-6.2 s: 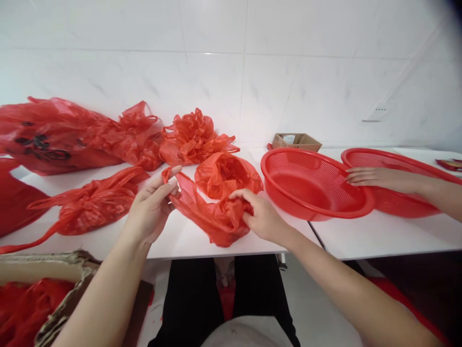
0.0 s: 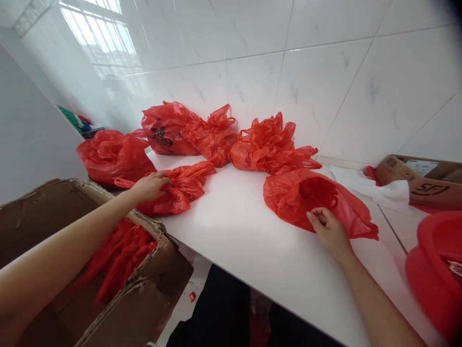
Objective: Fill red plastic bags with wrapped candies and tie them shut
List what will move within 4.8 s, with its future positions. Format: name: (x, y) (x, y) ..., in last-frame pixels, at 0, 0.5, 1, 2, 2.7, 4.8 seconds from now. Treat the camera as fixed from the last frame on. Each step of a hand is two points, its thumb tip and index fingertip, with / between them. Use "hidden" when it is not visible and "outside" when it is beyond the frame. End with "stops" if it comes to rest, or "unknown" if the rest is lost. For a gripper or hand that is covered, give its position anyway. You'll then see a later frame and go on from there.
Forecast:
red plastic bag of candies: (167, 197) (181, 199) (189, 194) (194, 168) stops
knotted red plastic bag: (186, 180) (189, 178) (192, 176) (180, 171) stops
left hand: (165, 192)/(169, 186) (165, 195)/(177, 189) (177, 189)/(189, 184) (225, 172)/(232, 161) (291, 214)/(296, 192) unknown
right hand: (307, 213)/(311, 218) (303, 215)/(306, 219) (302, 215)/(305, 219) (303, 213)/(300, 215) (336, 223)/(326, 232) unknown

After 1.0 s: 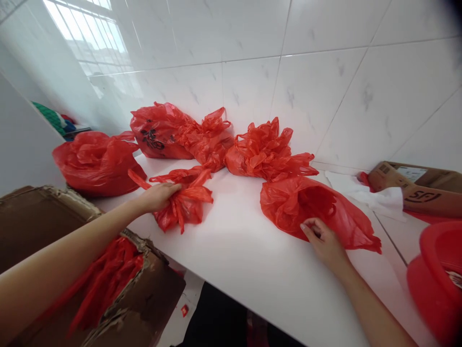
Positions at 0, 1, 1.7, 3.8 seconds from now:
red plastic bag of candies: (182, 202) (187, 175) stops
knotted red plastic bag: (185, 183) (173, 178) stops
left hand: (169, 198)/(182, 191) (221, 179)/(229, 168) (290, 224)/(294, 200) unknown
right hand: (302, 225)/(305, 229) (303, 224)/(300, 225) (341, 239)/(329, 246) unknown

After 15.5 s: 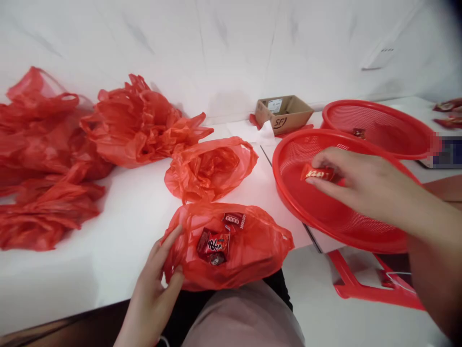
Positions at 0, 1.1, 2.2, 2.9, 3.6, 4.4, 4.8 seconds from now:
thin red plastic bag: (225, 246) (220, 240) (223, 219) stops
small black and red candy: (216, 258) (202, 225) (207, 194) stops
left hand: (182, 260)/(182, 225) (178, 235)/(187, 223) (193, 192)/(197, 207) (199, 192)/(200, 206) (197, 194)/(196, 209) (193, 192)/(200, 205) (196, 196)/(203, 205)
right hand: (305, 186)/(309, 182) (200, 226)/(201, 235) (210, 185)/(215, 199) (205, 182)/(212, 204) (205, 184)/(204, 210) (204, 192)/(214, 207) (207, 191)/(216, 205)

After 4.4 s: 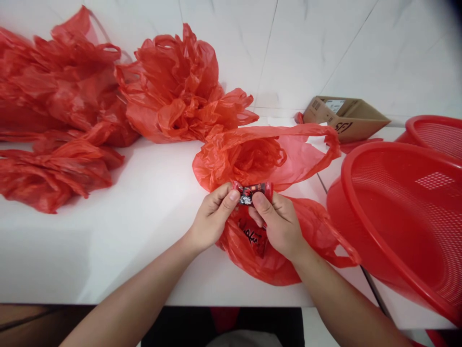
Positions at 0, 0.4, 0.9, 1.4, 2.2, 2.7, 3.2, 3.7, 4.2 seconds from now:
small black and red candy: (249, 194) (250, 194) (256, 198) (248, 197) (252, 192) (252, 200) (246, 206) (245, 209) hidden
left hand: (238, 189)/(237, 209) (241, 196)/(245, 211) (237, 196)/(235, 219) (238, 190)/(237, 216) (242, 200)/(245, 208) (240, 199)/(232, 217) (234, 195)/(232, 215) (229, 195)/(230, 219) (234, 200)/(236, 186)
right hand: (255, 193)/(259, 217) (260, 192)/(262, 215) (268, 189)/(263, 198) (260, 199)/(253, 197) (266, 188)/(260, 208) (262, 189)/(256, 209) (254, 200)/(247, 214) (252, 206)/(247, 220) (263, 212)/(257, 204)

